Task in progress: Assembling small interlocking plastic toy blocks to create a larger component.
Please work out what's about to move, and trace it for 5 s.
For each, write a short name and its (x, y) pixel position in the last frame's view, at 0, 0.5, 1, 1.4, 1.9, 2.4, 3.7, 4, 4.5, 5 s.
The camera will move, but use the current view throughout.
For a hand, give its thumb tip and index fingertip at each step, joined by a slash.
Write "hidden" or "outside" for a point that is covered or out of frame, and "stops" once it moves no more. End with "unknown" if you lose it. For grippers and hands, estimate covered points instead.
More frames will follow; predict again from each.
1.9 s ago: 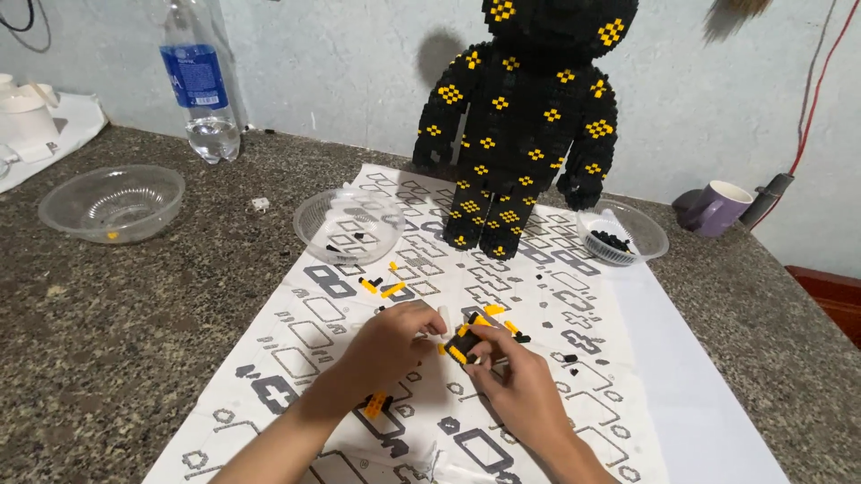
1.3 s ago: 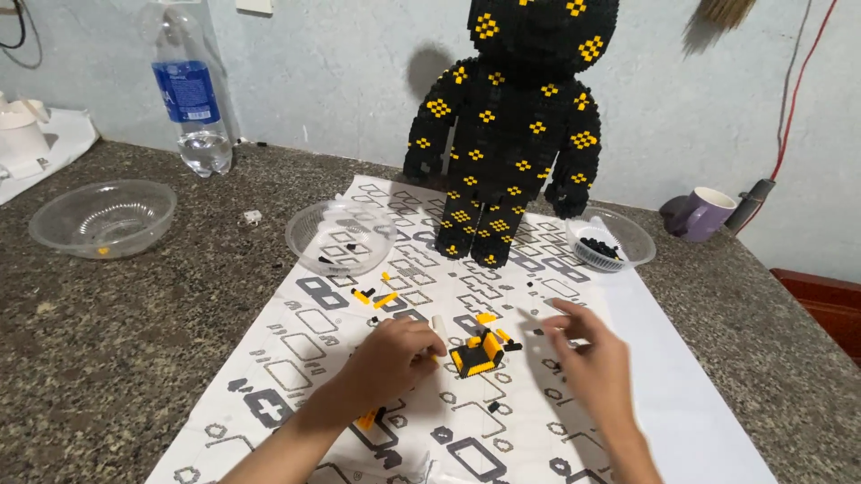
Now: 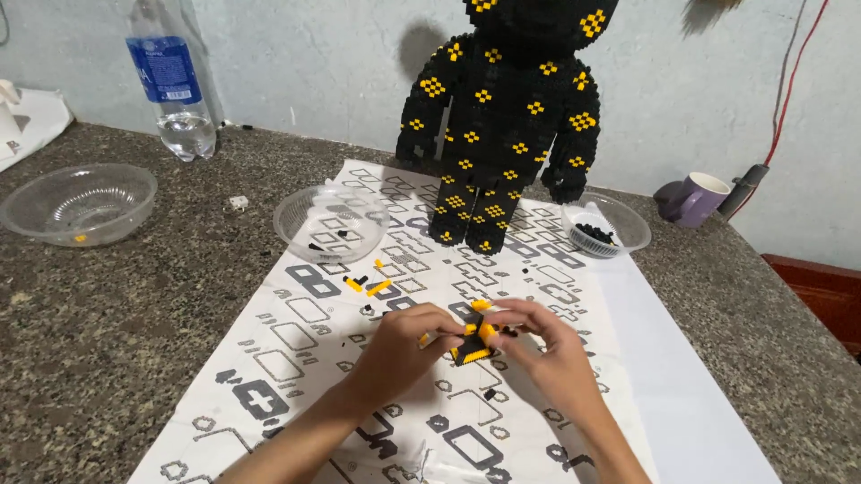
black and yellow block assembly: (472, 344) (476, 341) (475, 341) (474, 340) (478, 337) (478, 338) (478, 342) (476, 341) (481, 318) (482, 317)
left hand: (455, 337)/(464, 332) (462, 356)/(466, 353) (432, 358)/(443, 363) (458, 357)/(450, 361) (465, 360)/(466, 350) (466, 362)/(462, 360) (463, 382)/(470, 353) (451, 360)/(465, 342) (466, 339)/(467, 297) (464, 334)/(469, 297)
right hand: (491, 338)/(492, 304) (462, 360)/(463, 314) (462, 361)/(462, 316) (464, 360)/(463, 317) (485, 357)/(479, 312) (480, 362)/(479, 318) (497, 365)/(494, 303) (488, 356)/(485, 311) (505, 331)/(497, 297) (506, 331)/(498, 301)

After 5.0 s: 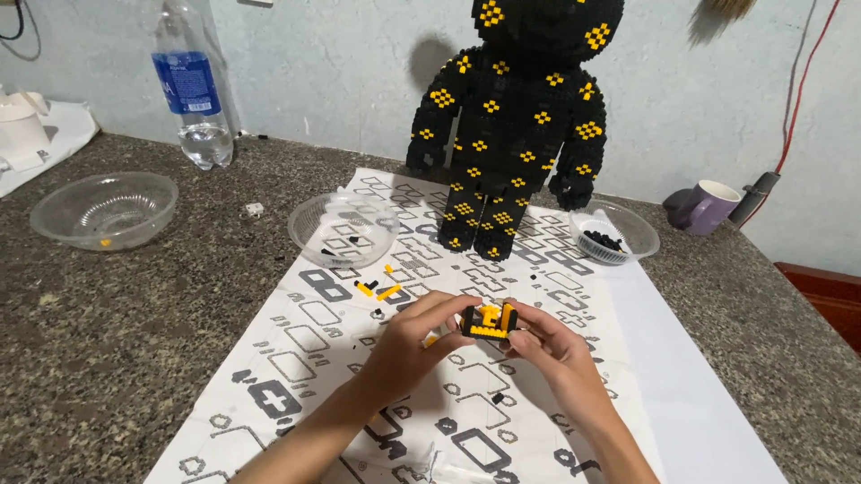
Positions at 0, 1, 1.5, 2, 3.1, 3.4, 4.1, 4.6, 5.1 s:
black and yellow block assembly: (488, 321) (488, 329) (473, 338) (473, 337) (477, 333) (460, 359) (466, 358) (472, 352) (473, 350)
left hand: (470, 337)/(476, 301) (475, 368)/(480, 316) (464, 340)/(470, 295) (468, 341)/(471, 294) (428, 304)/(435, 303) (462, 341)/(464, 342) (465, 356)/(462, 364) (459, 359)/(452, 372) (460, 361)/(456, 372)
right hand: (512, 335)/(505, 306) (502, 356)/(501, 307) (488, 365)/(481, 320) (487, 364)/(484, 322) (492, 359)/(491, 319) (471, 378)/(476, 341) (471, 377)/(471, 331) stops

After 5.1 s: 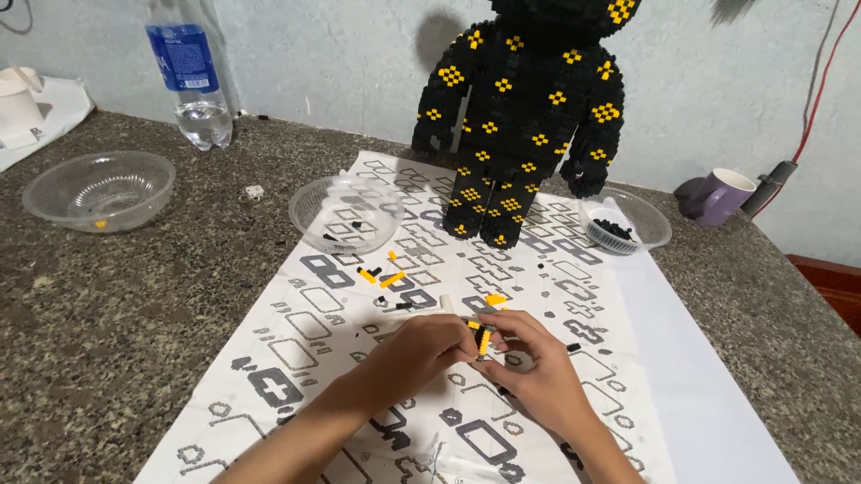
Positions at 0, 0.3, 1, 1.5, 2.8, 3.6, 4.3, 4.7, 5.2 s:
left hand: (466, 350)/(462, 361) (467, 350)/(465, 360) (464, 352)/(472, 353) (445, 354)/(470, 350) (471, 351)/(478, 344) (457, 335)/(478, 342) (470, 352)/(467, 358) (456, 350)/(453, 363) (468, 338)/(446, 352)
right hand: (479, 365)/(476, 323) (479, 363)/(475, 323) (476, 363)/(473, 322) (477, 363)/(475, 317) (476, 367)/(470, 332) (475, 369)/(473, 348) (485, 352)/(475, 324) stops

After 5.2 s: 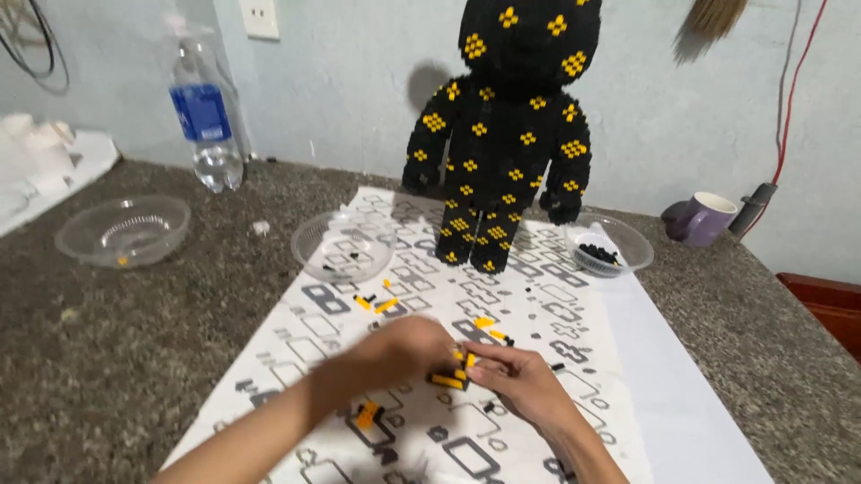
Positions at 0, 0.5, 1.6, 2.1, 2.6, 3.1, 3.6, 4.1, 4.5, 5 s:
white plastic brick tool: (431, 330) (431, 337) (443, 356) (444, 362) (442, 367) (447, 368) (445, 371) (445, 361) stops
left hand: (452, 357)/(432, 372) (342, 338)/(374, 342) (403, 420)/(426, 353) (408, 470)/(433, 366) (411, 470)/(427, 370) (381, 444)/(426, 371) (409, 465)/(429, 377) (417, 476)/(437, 359) (392, 438)/(428, 357) (424, 454)/(434, 357)
right hand: (469, 371)/(463, 347) (463, 382)/(458, 344) (460, 380)/(459, 344) (460, 382)/(455, 347) (459, 386)/(453, 347) stops

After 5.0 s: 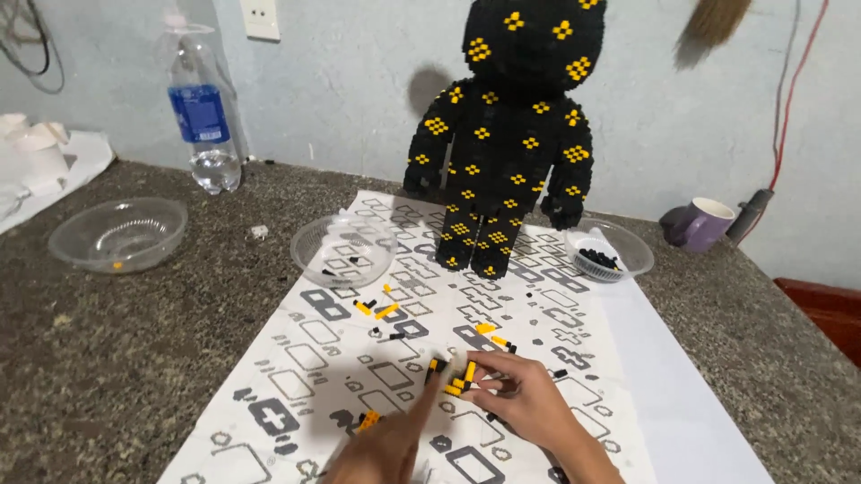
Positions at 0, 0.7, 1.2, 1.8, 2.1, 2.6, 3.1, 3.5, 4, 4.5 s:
black and yellow block assembly: (452, 376) (453, 373) (452, 372) (450, 373) (452, 375) (470, 350) (487, 350) (477, 356) (478, 350) (478, 347)
white plastic brick tool: (451, 368) (453, 372) (455, 372) (456, 381) (453, 372) (393, 335) (377, 351) (360, 367) stops
left hand: (435, 465)/(442, 366) (433, 442)/(437, 368) (436, 447)/(439, 372) (448, 462)/(438, 390) (425, 457)/(436, 377) (349, 365)/(374, 356) (484, 390)/(505, 336) (478, 372)/(486, 336) (474, 365)/(480, 323) (471, 363)/(475, 323)
right hand: (463, 396)/(462, 356) (467, 392)/(462, 353) (466, 393)/(464, 352) (464, 393)/(458, 352) (466, 395)/(464, 352) (491, 367)/(485, 326) (500, 362)/(494, 321) (494, 364)/(487, 329) stops

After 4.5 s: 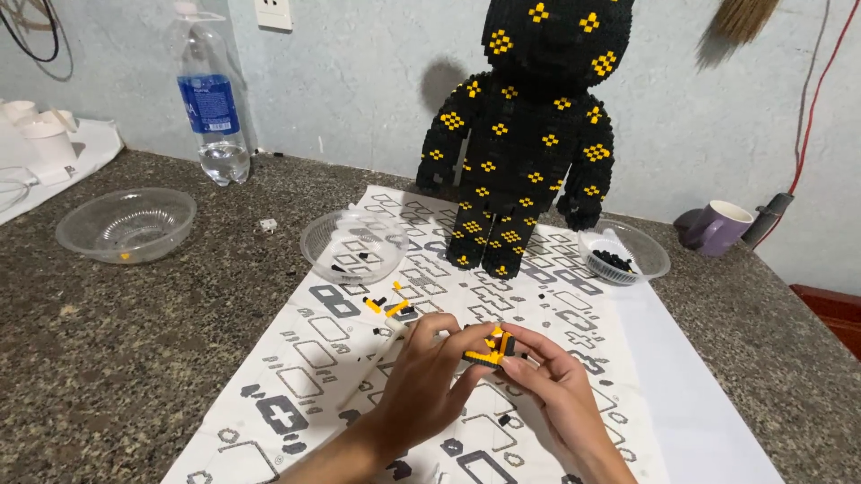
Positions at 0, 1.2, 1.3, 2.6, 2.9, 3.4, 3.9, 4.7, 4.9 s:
black and yellow block assembly: (490, 350) (485, 349) (482, 348) (499, 337) (495, 339) (462, 367) (485, 339) (476, 348) (481, 347)
small yellow brick: (397, 285) (397, 285) (397, 285) (397, 285) (397, 285) hidden hidden (453, 334) (465, 344)
left hand: (484, 366)/(488, 325) (479, 360)/(486, 329) (479, 360)/(483, 326) (428, 305)/(430, 287) (363, 292)/(372, 282) (359, 310)/(401, 284) (400, 285)/(399, 305) (455, 337)/(467, 330) (466, 345)/(474, 337)
right hand: (506, 362)/(499, 329) (507, 355)/(495, 334) (506, 354)/(491, 340) (508, 357)/(515, 317) (503, 353)/(513, 320) (469, 388)/(476, 349) (498, 353)/(505, 321) (482, 372)/(493, 326) (484, 372)/(492, 328)

